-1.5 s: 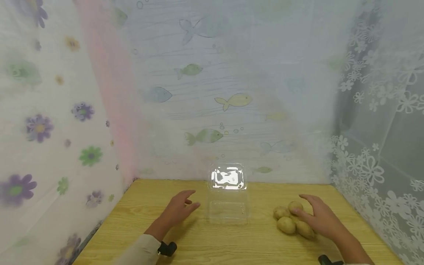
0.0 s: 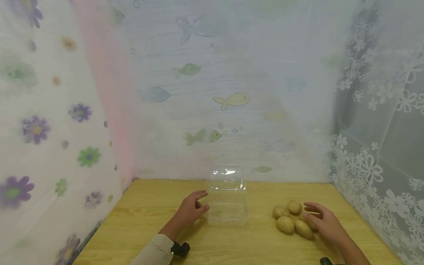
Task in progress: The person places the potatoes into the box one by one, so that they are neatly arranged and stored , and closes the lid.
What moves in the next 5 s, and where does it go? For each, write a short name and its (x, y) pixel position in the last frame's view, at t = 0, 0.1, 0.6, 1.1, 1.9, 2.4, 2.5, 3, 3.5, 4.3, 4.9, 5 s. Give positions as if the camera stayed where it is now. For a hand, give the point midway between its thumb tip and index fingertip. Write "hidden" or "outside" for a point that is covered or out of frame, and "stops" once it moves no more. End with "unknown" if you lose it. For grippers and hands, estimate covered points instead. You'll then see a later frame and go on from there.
clear plastic clamshell box: (227, 201) (227, 202) (225, 205) (225, 211) (227, 217) (229, 219) stops
plump yellow potato: (307, 219) (307, 219) (307, 219) (307, 219) (309, 219) (309, 217) (309, 216) (307, 212) (303, 209) (280, 195) (274, 182) (272, 180)
left hand: (207, 199) (207, 200) (205, 205) (204, 212) (206, 221) (208, 224) stops
right hand: (301, 207) (301, 208) (305, 214) (305, 217) (307, 217) (306, 213) (306, 212) (305, 209) (299, 206) (277, 193) (271, 182) (269, 180)

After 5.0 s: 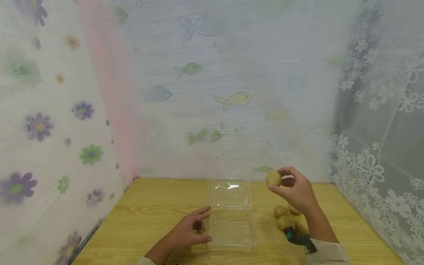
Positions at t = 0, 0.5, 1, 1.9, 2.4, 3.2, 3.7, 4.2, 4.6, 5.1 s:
plump yellow potato: (274, 180) (261, 182) (249, 190) (234, 205) (229, 213) (225, 222) (225, 223) (224, 224) stops
right hand: (270, 179) (257, 181) (245, 190) (230, 205) (225, 214) (223, 224) (222, 225) (227, 225) (226, 228) (223, 224)

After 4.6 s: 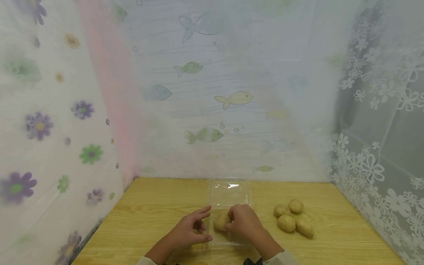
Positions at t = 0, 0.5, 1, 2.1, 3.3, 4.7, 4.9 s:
right hand: (226, 227) (223, 223) (222, 221) (223, 220) (254, 215) (292, 215) (294, 218)

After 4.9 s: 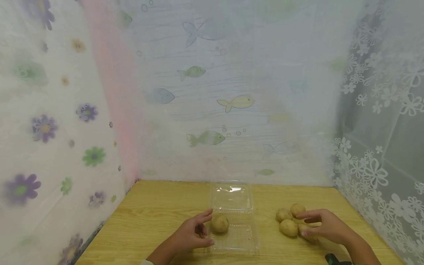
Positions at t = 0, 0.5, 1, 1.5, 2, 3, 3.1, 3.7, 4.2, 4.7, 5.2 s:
elongated yellow potato: (307, 233) (307, 233) (307, 232) (307, 233) (308, 232) (307, 222) (306, 221) (297, 216) (287, 206) (279, 203) (270, 203)
right hand: (297, 223) (301, 228) (302, 230) (303, 231) (305, 231) (301, 220) (300, 220) (289, 213) (280, 205) (273, 201) (265, 203)

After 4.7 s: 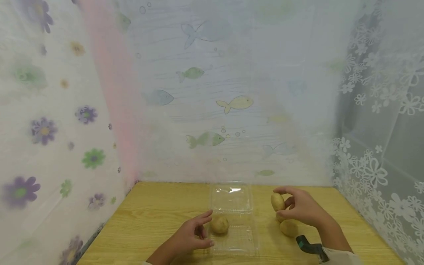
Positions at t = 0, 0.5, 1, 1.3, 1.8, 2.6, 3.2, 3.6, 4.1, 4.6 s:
elongated yellow potato: (278, 203) (270, 203) (264, 205) (259, 207) (252, 211) (243, 217) (239, 221) (238, 222) (238, 225) (237, 226)
right hand: (272, 201) (264, 203) (258, 205) (254, 207) (247, 211) (238, 219) (234, 221) (234, 223) (234, 226) (233, 228)

